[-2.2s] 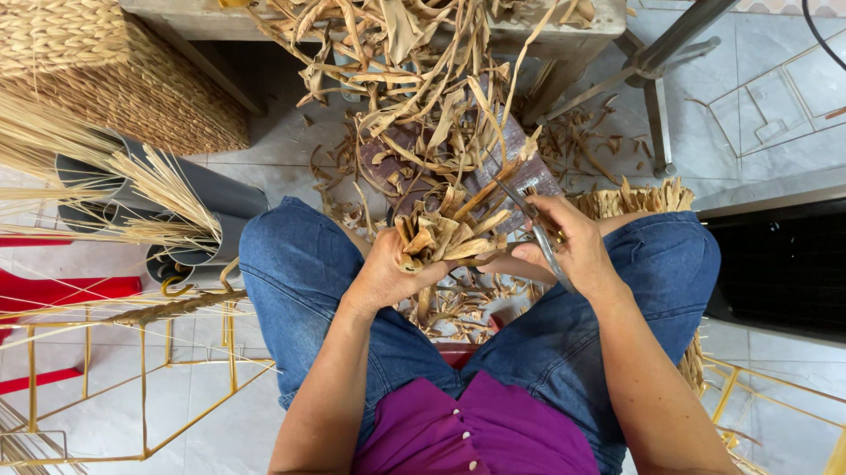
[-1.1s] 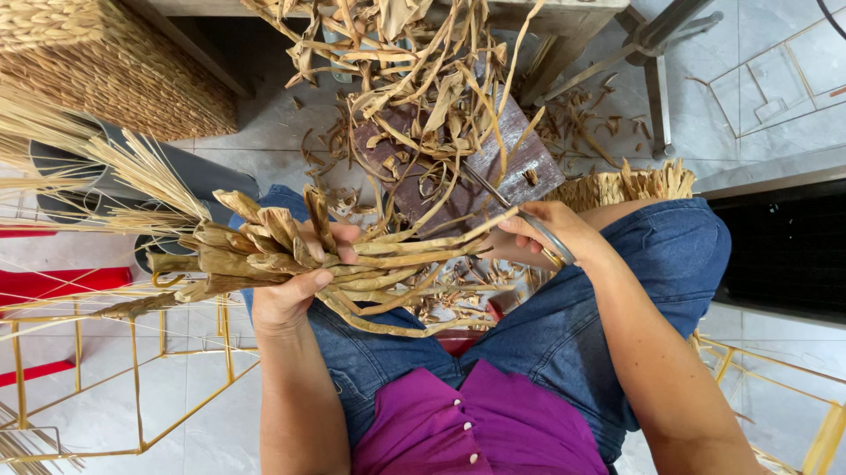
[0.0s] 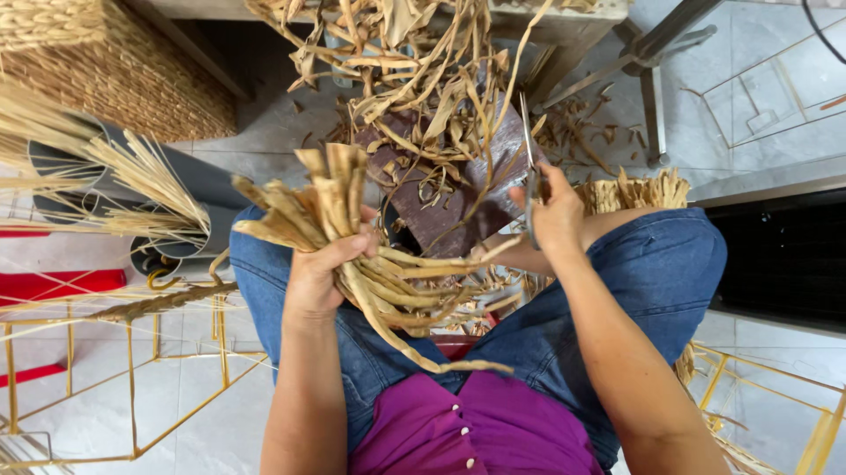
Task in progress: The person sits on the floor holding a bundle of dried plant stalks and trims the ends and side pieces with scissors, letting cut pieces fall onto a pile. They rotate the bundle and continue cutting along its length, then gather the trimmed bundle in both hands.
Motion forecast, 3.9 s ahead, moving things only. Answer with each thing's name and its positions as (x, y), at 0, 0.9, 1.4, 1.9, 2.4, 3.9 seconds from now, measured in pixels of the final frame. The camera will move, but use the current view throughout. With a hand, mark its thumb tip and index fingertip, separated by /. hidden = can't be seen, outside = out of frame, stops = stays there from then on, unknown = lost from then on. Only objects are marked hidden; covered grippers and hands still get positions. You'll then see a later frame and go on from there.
bundle of dried plant stalks: (354, 251) (390, 245) (397, 232) (400, 241) (400, 247) (319, 252)
metal scissors: (531, 174) (472, 172) (453, 259) (518, 225) (514, 236) (492, 257)
left hand: (364, 240)/(365, 207) (407, 230)/(406, 202) (421, 237)/(418, 202) (427, 254)/(427, 231) (425, 266)/(424, 236) (330, 255)/(324, 233)
right hand: (513, 191)/(537, 167) (449, 178)/(460, 160) (444, 266)/(452, 241) (499, 266)/(503, 222) (502, 272)/(502, 231) (480, 289)/(473, 256)

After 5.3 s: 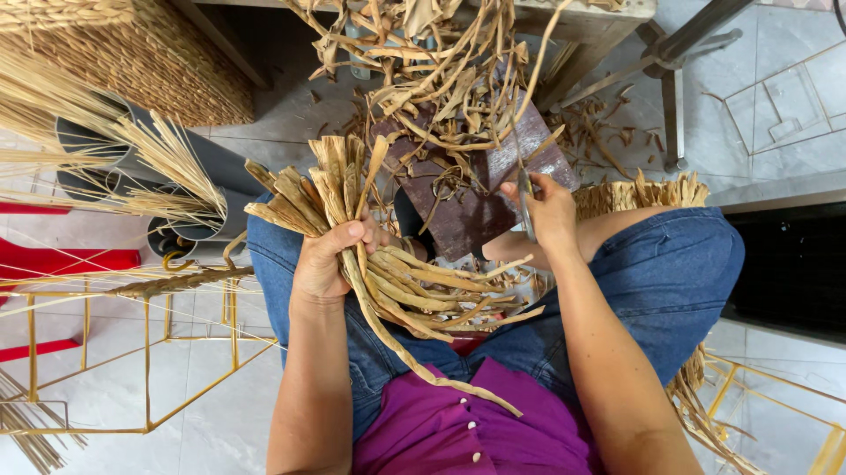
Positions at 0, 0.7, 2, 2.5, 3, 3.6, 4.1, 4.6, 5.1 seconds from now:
bundle of dried plant stalks: (360, 248) (409, 245) (390, 273) (392, 285) (393, 284) (394, 277) (390, 276) (403, 279) (361, 260)
metal scissors: (524, 185) (533, 256) (507, 246) (509, 217) (492, 218) (505, 215) (497, 214) (516, 234) (534, 244)
long pale dried stalk: (534, 77) (561, 137) hidden hidden hidden hidden hidden hidden hidden
left hand: (358, 226)/(364, 209) (427, 226)/(430, 199) (388, 273)/(417, 225) (387, 289)/(418, 236) (394, 284)/(426, 240) (400, 268)/(421, 231) (397, 265)/(414, 228) (417, 275)/(433, 239) (362, 254)/(367, 219)
right hand: (503, 187)/(521, 181) (544, 268)/(512, 263) (510, 268)/(489, 249) (506, 238)/(490, 225) (493, 238)/(477, 232) (502, 245)/(496, 235) (498, 240)/(485, 231) (510, 258)/(508, 251) (522, 267)/(521, 244)

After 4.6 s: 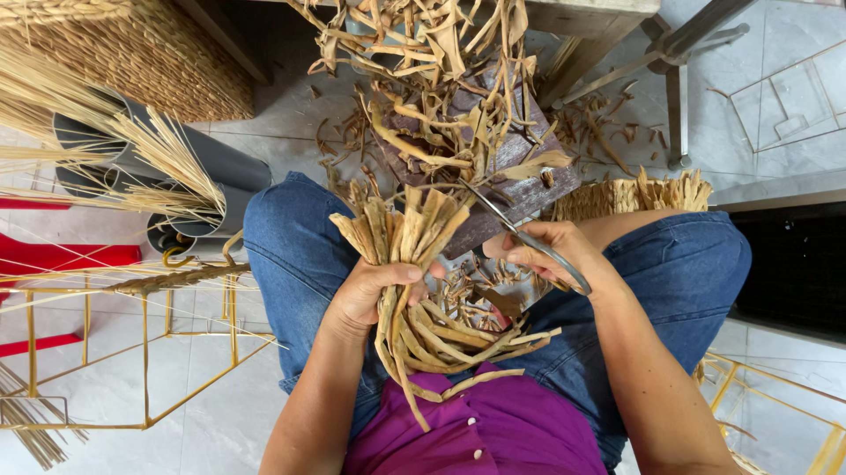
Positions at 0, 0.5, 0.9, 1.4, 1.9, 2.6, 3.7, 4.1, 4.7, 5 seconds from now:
bundle of dried plant stalks: (402, 277) (359, 257) (346, 251) (307, 266) (303, 276) (311, 292) (339, 273) (345, 264) (423, 214) (423, 200)
metal scissors: (516, 232) (534, 242) (637, 250) (551, 286) (548, 308) (512, 294) (491, 166) (532, 162) (541, 242) (535, 253)
left hand: (415, 273)/(432, 237) (360, 252)/(366, 217) (335, 247)/(331, 214) (292, 283)/(281, 251) (293, 301)/(280, 266) (318, 325)/(301, 290) (327, 279)/(345, 243) (337, 264)/(349, 233) (413, 177)/(421, 157) (411, 160)/(420, 149)
right hand: (509, 256)/(508, 249) (522, 265)/(521, 241) (603, 277)/(612, 240) (562, 322)/(539, 298) (555, 353)/(533, 314) (517, 312)/(500, 309) (468, 167)/(477, 164) (512, 169)/(511, 161) (526, 271)/(523, 245) (522, 288)/(520, 261)

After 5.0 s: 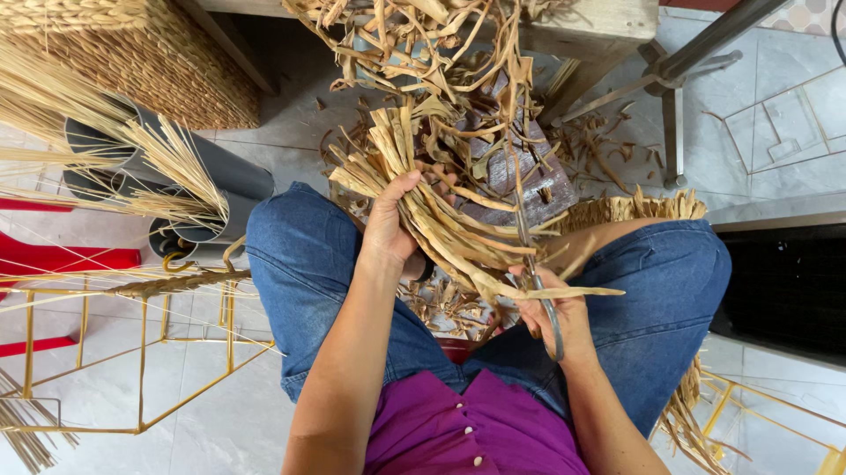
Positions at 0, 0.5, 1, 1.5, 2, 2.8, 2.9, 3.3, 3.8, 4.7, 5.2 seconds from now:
bundle of dried plant stalks: (423, 211) (386, 208) (350, 286) (384, 291) (423, 247) (416, 260) (416, 260) (426, 263) (436, 272) (383, 253) (406, 241)
metal scissors: (533, 267) (528, 270) (568, 262) (520, 210) (519, 226) (535, 245) (535, 244) (573, 206) (521, 214) (525, 186) (535, 256)
left hand: (413, 172)/(421, 161) (380, 191)/(379, 171) (339, 303)/(361, 278) (377, 305)/(409, 263) (438, 247)/(433, 210) (431, 281)/(443, 237) (432, 280)/(445, 238) (439, 281)/(447, 250) (456, 289)/(459, 241) (378, 226)/(385, 203) (385, 214)/(396, 186)
right hand: (519, 301)/(518, 274) (519, 294)/(512, 279) (555, 288)/(545, 258) (503, 232)/(499, 205) (500, 254)/(527, 208) (515, 274)/(511, 226) (515, 272)/(511, 228) (540, 232)/(550, 203) (494, 217)/(507, 181) (512, 212)/(507, 187) (515, 283)/(511, 249)

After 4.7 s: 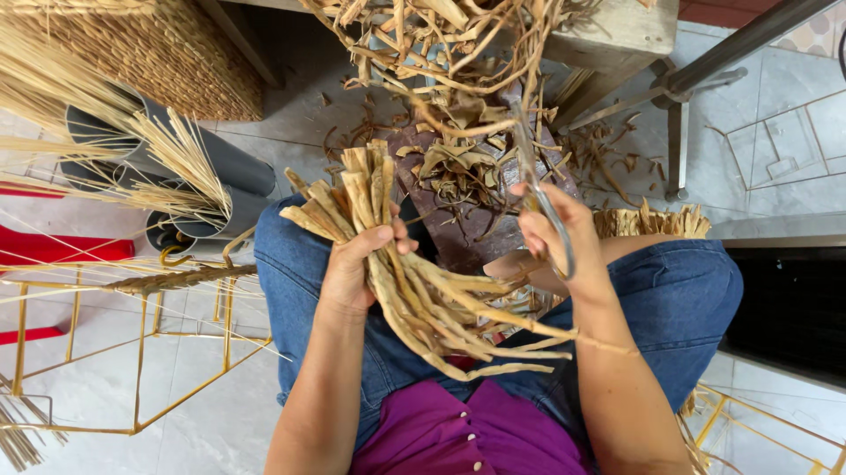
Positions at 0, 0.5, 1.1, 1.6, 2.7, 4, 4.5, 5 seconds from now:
bundle of dried plant stalks: (390, 257) (414, 246) (390, 247) (385, 249) (446, 297) (422, 251) (431, 275) (449, 284)
metal scissors: (535, 195) (541, 265) (529, 268) (525, 268) (488, 221) (488, 292) (544, 270) (549, 295)
left hand: (387, 229)/(393, 206) (395, 218)/(406, 190) (381, 245)/(380, 210) (384, 251)/(384, 213) (445, 335)/(469, 269) (433, 258)/(437, 197) (446, 297)/(449, 251) (458, 314)/(467, 268)
right hand: (522, 221)/(516, 195) (520, 292)/(516, 257) (515, 297)/(510, 260) (512, 292)/(507, 268) (473, 251)/(472, 220) (472, 305)/(479, 268) (523, 305)/(529, 250) (527, 318)/(530, 280)

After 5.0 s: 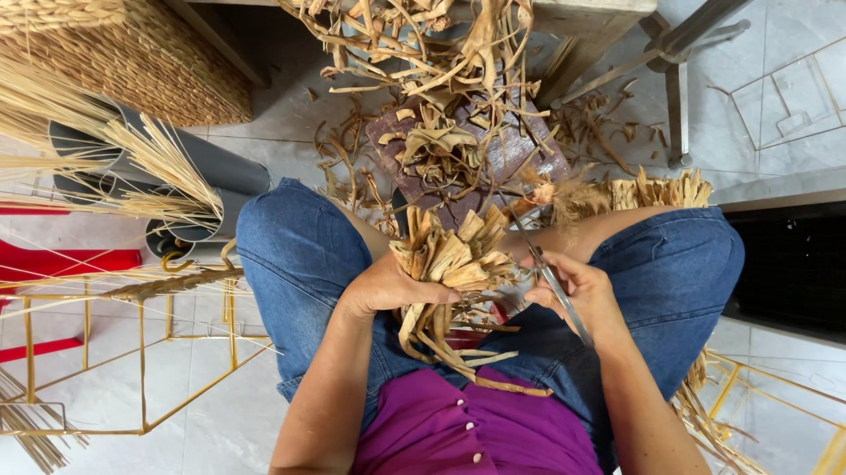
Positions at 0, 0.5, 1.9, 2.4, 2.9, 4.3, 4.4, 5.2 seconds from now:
bundle of dried plant stalks: (443, 270) (402, 254) (376, 239) (389, 247) (434, 237) (379, 234) (371, 232) (394, 247)
metal scissors: (547, 274) (565, 247) (533, 143) (577, 177) (548, 310) (547, 279) (546, 276) (587, 262)
left hand: (453, 299)/(460, 253) (413, 279)/(418, 225) (376, 227)/(380, 181) (381, 225)/(395, 193) (417, 226)/(436, 180) (366, 229)/(355, 189) (371, 229)/(353, 178) (404, 268)/(402, 195)
right hand: (526, 299)/(527, 261) (547, 271)/(545, 253) (511, 157)/(543, 132) (571, 201)/(556, 180) (558, 348)/(533, 312) (543, 326)/(528, 274) (539, 326)/(528, 269) (555, 285)/(569, 248)

